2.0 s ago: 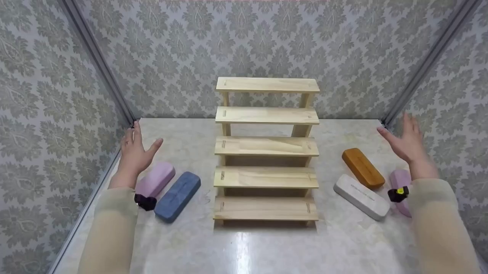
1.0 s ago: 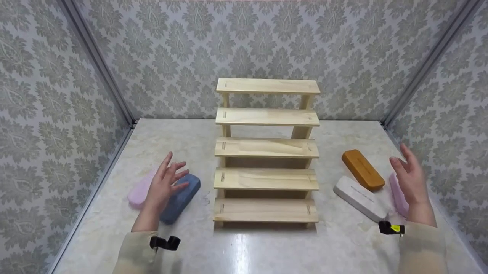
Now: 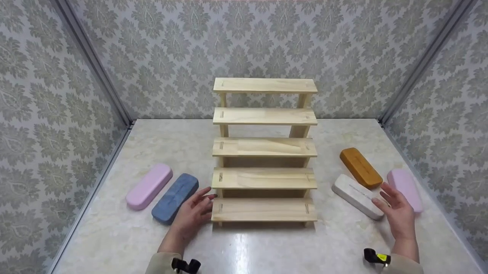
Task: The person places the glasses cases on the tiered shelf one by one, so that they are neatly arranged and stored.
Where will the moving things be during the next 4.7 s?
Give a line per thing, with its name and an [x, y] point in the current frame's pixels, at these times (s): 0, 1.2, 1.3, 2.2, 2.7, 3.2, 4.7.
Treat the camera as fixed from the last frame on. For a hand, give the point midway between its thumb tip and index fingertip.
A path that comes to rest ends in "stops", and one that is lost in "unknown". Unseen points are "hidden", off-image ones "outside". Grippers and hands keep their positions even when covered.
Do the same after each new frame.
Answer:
white glasses case: [358, 196] [360, 195] [360, 195] [364, 192] [371, 175] [368, 140] [304, 77]
left hand: [207, 191] [212, 204] stops
right hand: [373, 188] [366, 201] [366, 201] [373, 197] [381, 182] [380, 146] [317, 77]

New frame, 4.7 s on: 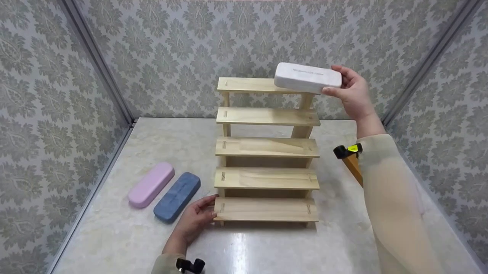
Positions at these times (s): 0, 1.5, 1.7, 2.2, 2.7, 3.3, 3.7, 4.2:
white glasses case: [308, 78] [272, 77] stops
right hand: [321, 78] [287, 74] [287, 75] [286, 75] [286, 76] [292, 74] [306, 71] [326, 77]

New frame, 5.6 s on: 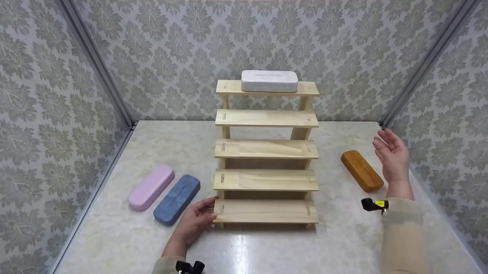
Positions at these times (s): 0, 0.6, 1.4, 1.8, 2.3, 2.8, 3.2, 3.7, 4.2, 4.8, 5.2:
orange glasses case: [362, 170] [362, 170] [362, 170] [362, 170] [363, 171] [362, 170] [362, 170] [363, 171] [363, 169] [366, 162] [369, 156]
right hand: [373, 134] [377, 154] [370, 165] [370, 167] [368, 172] [365, 176] [367, 178] [367, 177] [370, 173] [376, 168] [380, 161]

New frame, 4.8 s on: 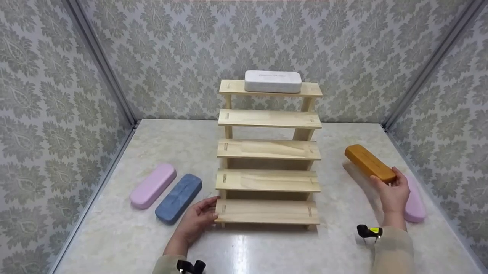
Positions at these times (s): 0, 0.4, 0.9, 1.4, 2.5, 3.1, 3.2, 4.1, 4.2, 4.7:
orange glasses case: [371, 164] [374, 158] [376, 149] [378, 139] [347, 118] [318, 113] [314, 112] [278, 111] [276, 112] [271, 113]
right hand: [378, 170] [383, 163] [385, 156] [387, 148] [361, 125] [334, 116] [329, 115] [294, 109] [291, 109] [285, 108]

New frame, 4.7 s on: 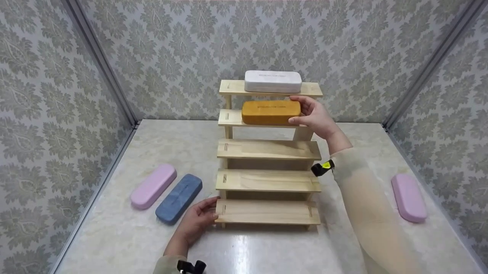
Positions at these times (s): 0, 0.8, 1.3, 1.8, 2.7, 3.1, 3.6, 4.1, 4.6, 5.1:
right hand: [285, 108] [286, 111] [286, 111] [290, 111] [312, 116] [328, 121] [350, 131] [378, 148] [395, 169] [417, 189]

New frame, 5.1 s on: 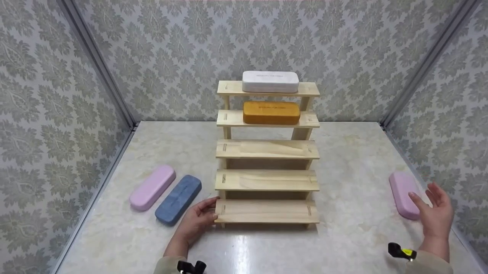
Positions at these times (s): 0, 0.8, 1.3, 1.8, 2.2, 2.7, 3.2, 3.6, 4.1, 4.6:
pink glasses case: [406, 195] [407, 194] [408, 193] [407, 192] [409, 193] [410, 192] [410, 190] [410, 182] [410, 174] [403, 167]
right hand: [415, 186] [411, 199] [408, 202] [406, 203] [410, 203] [413, 201] [415, 199] [417, 193] [417, 187] [411, 180]

